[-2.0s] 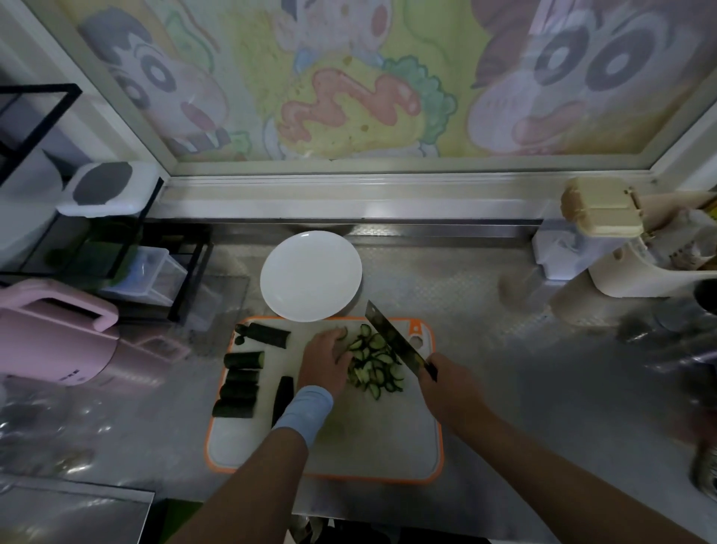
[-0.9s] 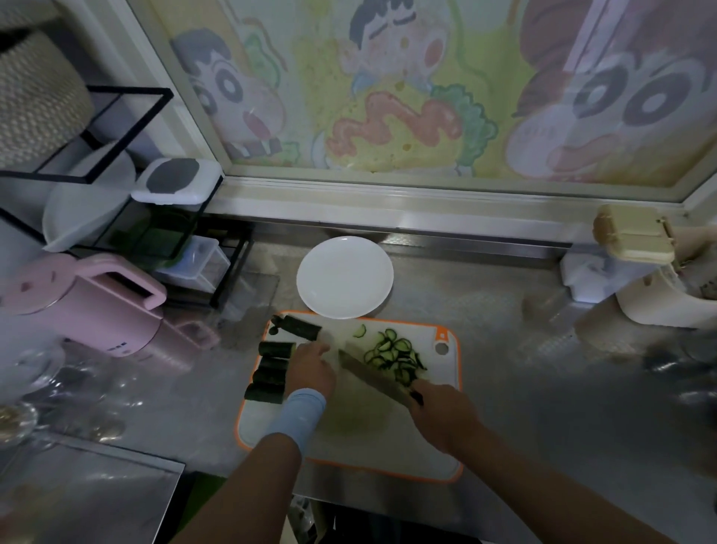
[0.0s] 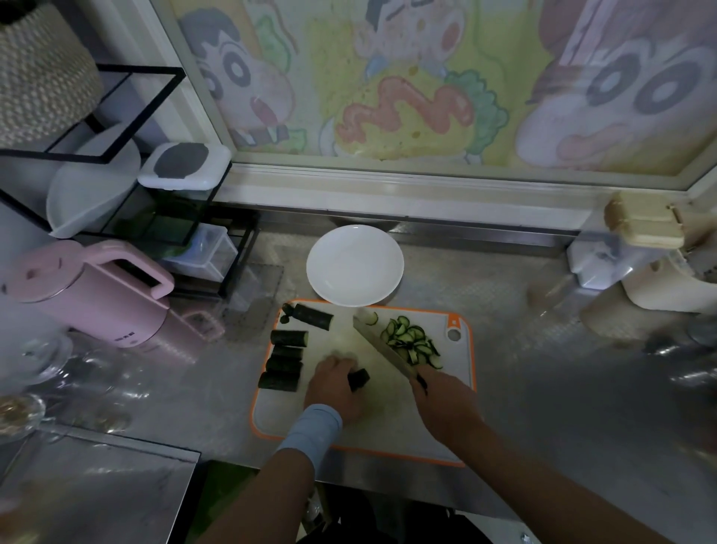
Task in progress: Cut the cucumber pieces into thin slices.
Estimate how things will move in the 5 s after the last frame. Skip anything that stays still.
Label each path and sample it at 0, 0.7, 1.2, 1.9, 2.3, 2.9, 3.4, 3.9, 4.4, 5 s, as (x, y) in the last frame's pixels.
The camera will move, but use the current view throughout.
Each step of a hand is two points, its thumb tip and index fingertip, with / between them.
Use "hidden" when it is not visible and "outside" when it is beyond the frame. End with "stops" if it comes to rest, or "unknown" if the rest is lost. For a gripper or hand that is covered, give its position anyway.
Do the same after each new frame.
kitchen cleaver with black handle: (394, 356) (423, 322) (398, 326) (371, 370) (375, 367) (376, 380) (394, 370) (407, 362) (408, 360) (396, 360)
long dark green cucumber half: (352, 382) (356, 382) (356, 382) (350, 386) (358, 382) (357, 388) (352, 402) stops
left hand: (358, 385)/(355, 364) (367, 326)/(377, 321) (353, 328)/(364, 321) (356, 389)/(346, 393) (361, 395)/(365, 386) (359, 396)/(363, 386) (358, 349)/(352, 342) (396, 323)/(398, 322) (387, 336)/(387, 334) (365, 311)/(372, 306)
right hand: (414, 376)/(417, 385) (438, 346)/(438, 353) (418, 347)/(421, 355) (393, 386)/(387, 374) (396, 387)/(385, 373) (407, 402)/(400, 392) (428, 391)/(411, 365) (440, 387)/(422, 359) (445, 388)/(425, 359) (420, 369)/(409, 357)

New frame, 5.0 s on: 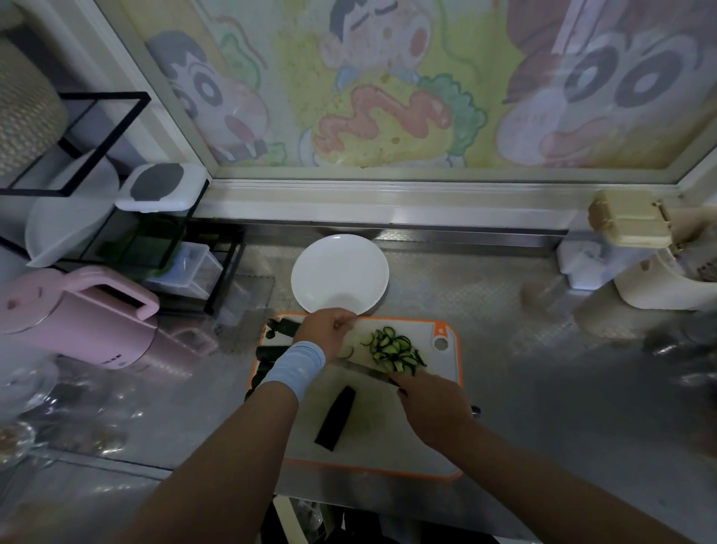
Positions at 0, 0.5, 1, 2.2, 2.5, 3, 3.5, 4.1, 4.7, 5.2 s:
kitchen cleaver with black handle: (379, 375) (384, 362) (361, 395) (361, 400) (348, 388) (364, 400) (352, 394) (351, 394) (361, 401) (356, 400)
long dark green cucumber half: (336, 417) (336, 417) (343, 400) stops
left hand: (347, 325)/(355, 319) (334, 378)/(337, 373) (347, 403)/(352, 396) (346, 402)/(351, 394) (348, 409)/(352, 400) stops
right hand: (402, 383)/(391, 371) (404, 384)/(399, 373) (380, 406)/(371, 389) (384, 414)/(372, 393) (371, 404)/(358, 384) (393, 416)/(378, 393) (378, 410)/(365, 388) (376, 408)/(365, 386) (388, 417)/(375, 400) (381, 414)/(371, 397)

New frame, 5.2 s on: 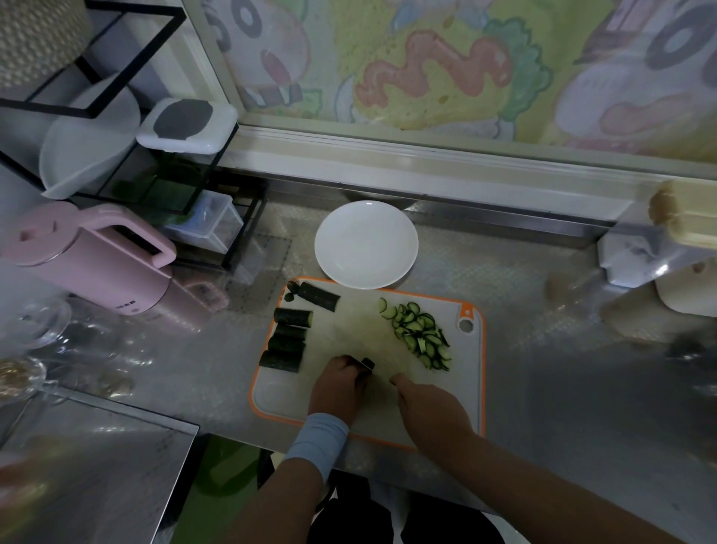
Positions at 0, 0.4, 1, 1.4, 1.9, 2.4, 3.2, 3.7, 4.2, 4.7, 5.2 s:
right hand: (402, 390)/(392, 371) (406, 392)/(395, 376) (408, 395)/(395, 374) (387, 394)/(381, 376) (403, 393)/(391, 372) (387, 409)/(378, 386) (389, 391)/(381, 376) (406, 397)/(395, 379) (384, 401)/(376, 380) (401, 397)/(393, 386) (386, 398)/(377, 386)

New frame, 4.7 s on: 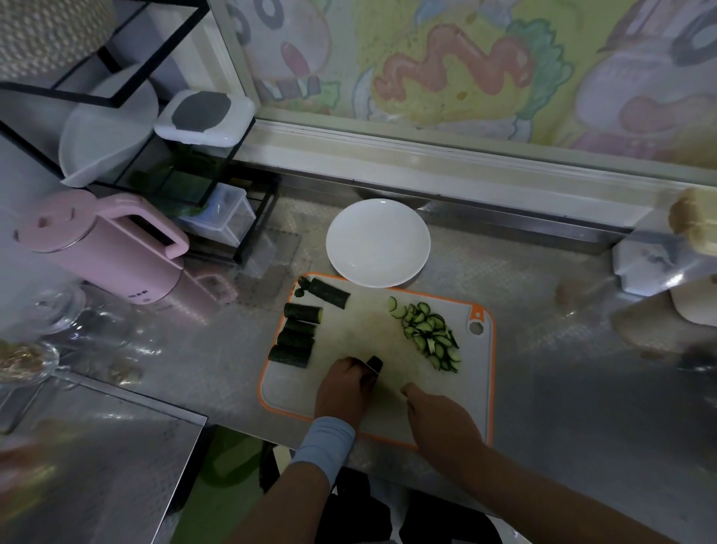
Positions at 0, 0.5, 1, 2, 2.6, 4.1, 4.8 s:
kitchen cleaver with black handle: (388, 381) (374, 371) (373, 369) (363, 359) (378, 375) (383, 340) (419, 322)
left hand: (377, 371)/(372, 372) (376, 370)/(368, 378) (377, 378)/(374, 375) (371, 382)/(369, 382) (371, 373)/(365, 377) (368, 380)/(368, 379) (406, 349)/(404, 342)
right hand: (410, 397)/(402, 385) (395, 398)/(386, 385) (398, 390)/(391, 379) (389, 402)/(383, 386) (406, 394)/(398, 378) (410, 365)/(413, 372) (443, 349)/(445, 359)

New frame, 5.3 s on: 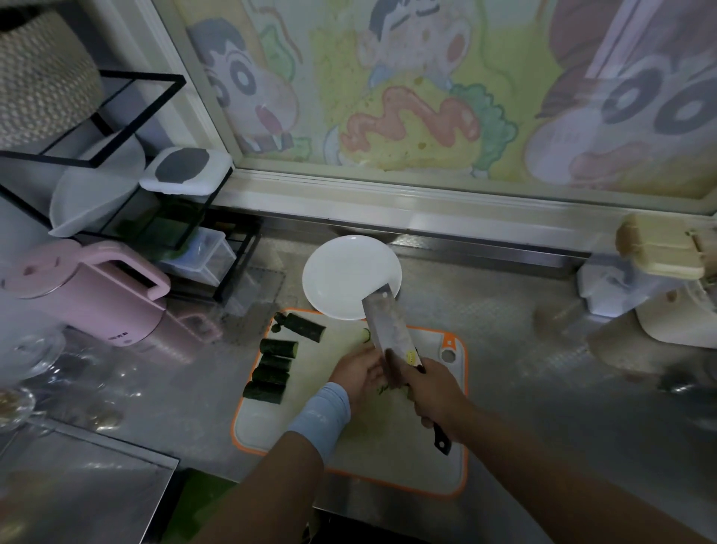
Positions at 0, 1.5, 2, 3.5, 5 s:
kitchen cleaver with black handle: (398, 339) (377, 367) (354, 370) (347, 400) (344, 415)
left hand: (384, 353)/(391, 353) (345, 362)/(348, 367) (340, 418)/(340, 414) (342, 420)/(335, 409) (340, 433)/(342, 421)
right hand: (398, 357)/(401, 380) (389, 393)/(394, 402) (376, 399)/(377, 397) (370, 418)/(366, 416) (373, 453)/(361, 433)

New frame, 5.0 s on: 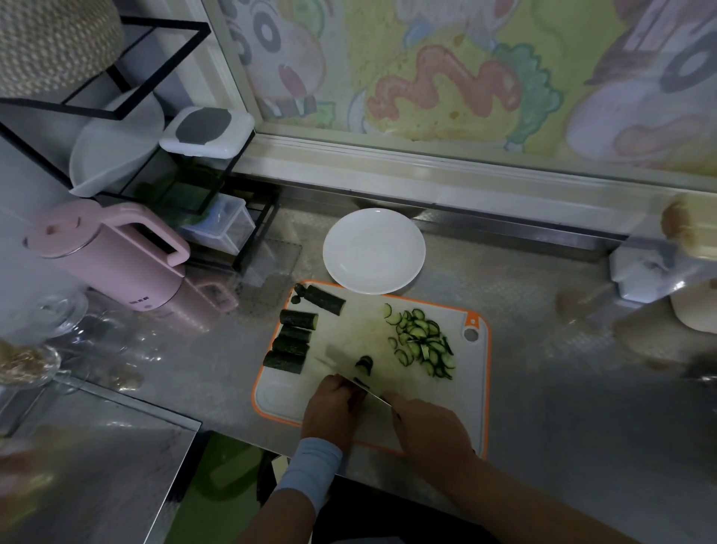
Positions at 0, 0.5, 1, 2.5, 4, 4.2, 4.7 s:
right hand: (395, 425)/(383, 405) (395, 407)/(382, 387) (384, 409)/(380, 397) (392, 413)/(388, 402) (404, 447)/(405, 421) (401, 442)/(402, 426) (386, 406)/(382, 389)

